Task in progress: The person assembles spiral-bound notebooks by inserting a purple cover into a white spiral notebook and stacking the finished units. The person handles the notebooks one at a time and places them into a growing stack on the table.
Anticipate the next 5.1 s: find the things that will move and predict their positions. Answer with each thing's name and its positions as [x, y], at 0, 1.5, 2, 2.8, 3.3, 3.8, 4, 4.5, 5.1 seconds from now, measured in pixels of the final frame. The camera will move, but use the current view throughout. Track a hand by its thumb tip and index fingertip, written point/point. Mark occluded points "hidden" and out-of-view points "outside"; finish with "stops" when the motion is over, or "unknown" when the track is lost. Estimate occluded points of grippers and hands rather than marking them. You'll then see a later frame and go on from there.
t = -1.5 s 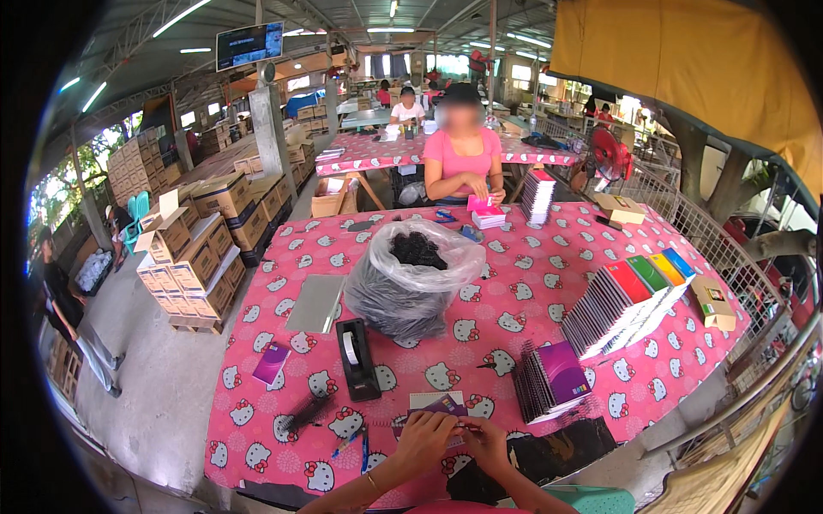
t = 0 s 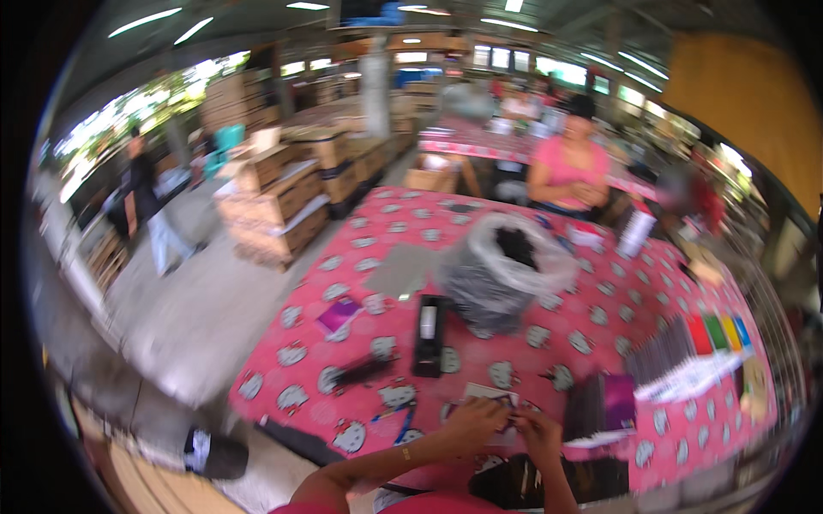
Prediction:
purple spiral notebook: [499, 414] [617, 402] stops
purple spiral notebook: hidden [498, 416] [498, 416] [496, 420] [489, 415] [487, 406] [483, 408] [504, 409] [503, 419]
left hand: [498, 432]/[508, 413] [599, 392]/[595, 367] [588, 413]/[576, 384] [471, 423]/[485, 405] [424, 391]/[421, 375] [457, 398]/[457, 392] [458, 395]/[456, 389] [485, 423]/[491, 405] [483, 424]/[486, 415]
right hand: [517, 424]/[519, 417] [618, 397]/[626, 381] [640, 392]/[636, 381] [496, 425]/[505, 408] [496, 419]/[501, 408] [496, 417]/[502, 408] [497, 417]/[501, 411] [503, 417]/[507, 410] [501, 429]/[509, 416]

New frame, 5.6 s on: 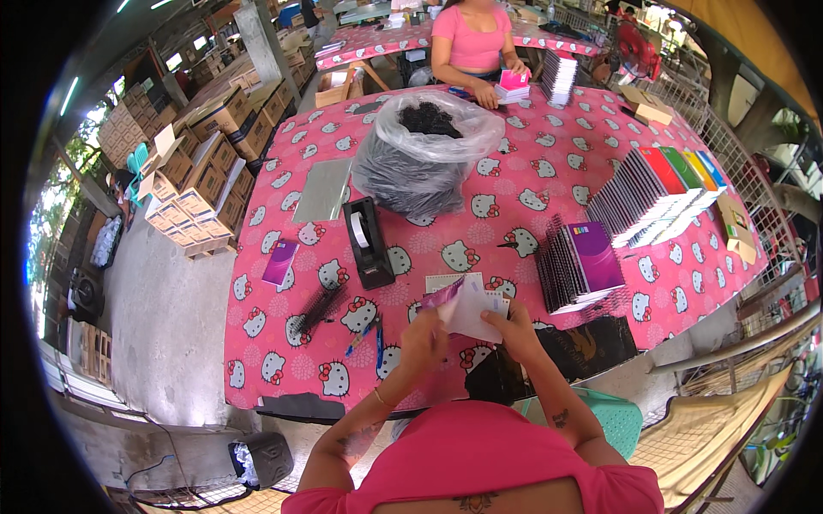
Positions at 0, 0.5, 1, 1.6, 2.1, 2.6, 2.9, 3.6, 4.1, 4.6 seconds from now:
black spiral coil: hidden hidden hidden [325, 297] [393, 312] [398, 308] [400, 309] [404, 305] stops
left hand: [444, 325]/[441, 320] [425, 315]/[416, 289] [423, 316]/[418, 290] [335, 312]/[330, 297] [404, 315]/[402, 294] [416, 308]/[413, 298] [415, 307]/[411, 298] [418, 310]/[417, 298] stops
right hand: [483, 313]/[480, 302] [479, 312]/[477, 292] [469, 317]/[471, 303] [463, 315]/[459, 303] [463, 315]/[458, 301] [463, 314]/[457, 301] [463, 314]/[458, 301] [460, 315]/[454, 304] stops

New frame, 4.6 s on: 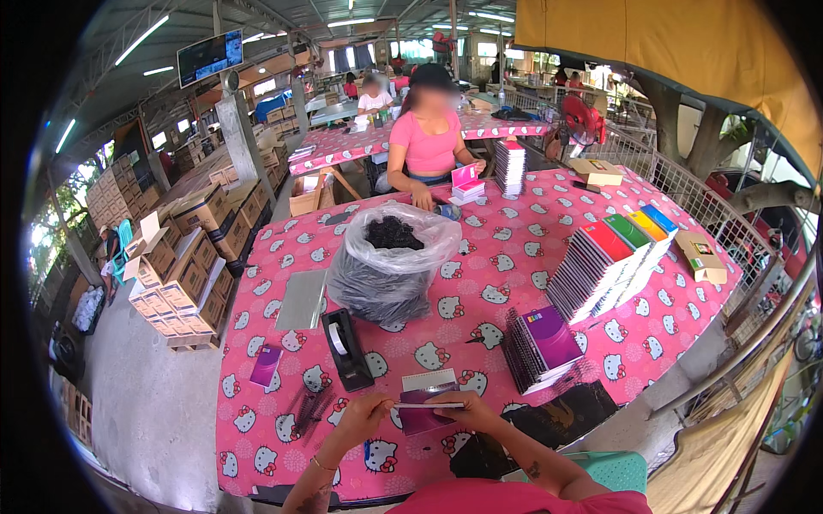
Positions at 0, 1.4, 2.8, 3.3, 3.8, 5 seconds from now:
purple spiral notebook: [427, 407] [432, 403] [443, 400] [439, 399] stops
black spiral coil: [386, 406] [408, 391] [430, 397] [427, 402] [420, 404] [412, 399]
left hand: [391, 406]/[393, 401] [424, 421]/[400, 389] [452, 418]/[420, 378] [433, 411]/[428, 400] [430, 411]/[423, 403] [433, 421]/[427, 401]

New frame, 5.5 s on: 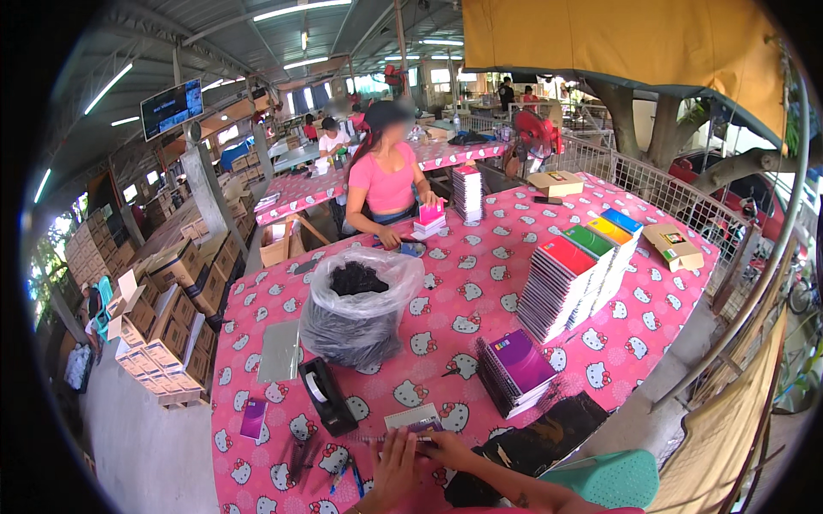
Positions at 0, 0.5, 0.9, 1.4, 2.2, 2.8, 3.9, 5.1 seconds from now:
purple spiral notebook: [419, 437] [421, 437] [422, 438] [421, 435] [480, 407] [518, 362] stops
black spiral coil: [392, 439] [406, 437] [410, 430] [409, 426] hidden hidden hidden hidden
left hand: [419, 452]/[414, 437] [416, 444]/[414, 435] [415, 440]/[413, 430] [416, 434]/[413, 428] [474, 408]/[480, 396] [503, 391]/[510, 384] [415, 445]/[415, 430] [339, 466]/[334, 464]
right hand: [416, 446]/[412, 434] [430, 444]/[428, 431] [429, 441]/[427, 430] [432, 434]/[426, 426] [495, 409]/[502, 392] [527, 398]/[536, 351] [442, 446]/[442, 414] [427, 438]/[421, 428]

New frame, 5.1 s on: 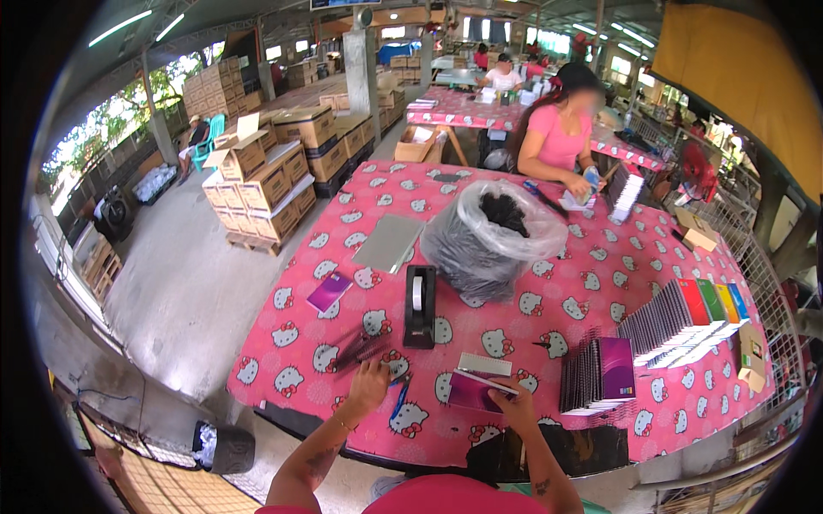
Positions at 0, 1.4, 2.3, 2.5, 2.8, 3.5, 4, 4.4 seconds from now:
black spiral coil: [374, 360] [437, 368] [438, 370] [442, 369] [449, 358] [468, 361] [471, 365] [484, 377]
left hand: [386, 374]/[383, 370] [444, 374]/[444, 369] [449, 381]/[448, 368] [451, 381]/[451, 361] [464, 392]/[453, 357] [477, 390]/[470, 348] [478, 405]/[473, 368] [498, 404]/[494, 360]

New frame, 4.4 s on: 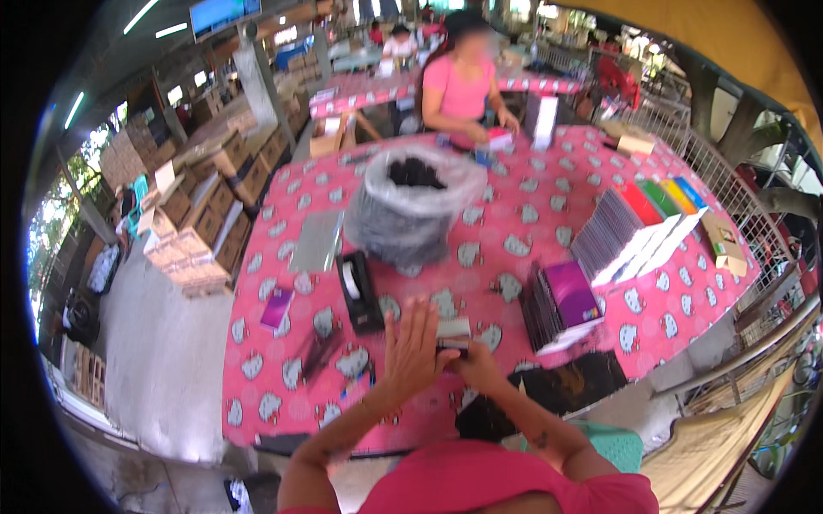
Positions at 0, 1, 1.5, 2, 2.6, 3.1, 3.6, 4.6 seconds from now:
purple spiral notebook: [449, 347] [457, 346] [454, 349] [457, 349] [555, 304] [573, 263] [558, 292] [567, 289]
purple spiral notebook: hidden hidden hidden hidden [441, 357] [441, 357] [441, 357] [459, 350]
left hand: [460, 365]/[439, 323] [452, 353]/[456, 336] [455, 353]/[453, 345] [459, 358]/[459, 347] [551, 312]/[545, 297] [570, 261]/[570, 237] [552, 297]/[525, 282] [445, 356]/[443, 346]
right hand: [445, 357]/[438, 340] [446, 354]/[441, 339] [469, 353]/[467, 341] [474, 354]/[477, 348] [565, 313]/[574, 296] [584, 276]/[582, 253] [571, 289]/[568, 272] [457, 358]/[460, 343]

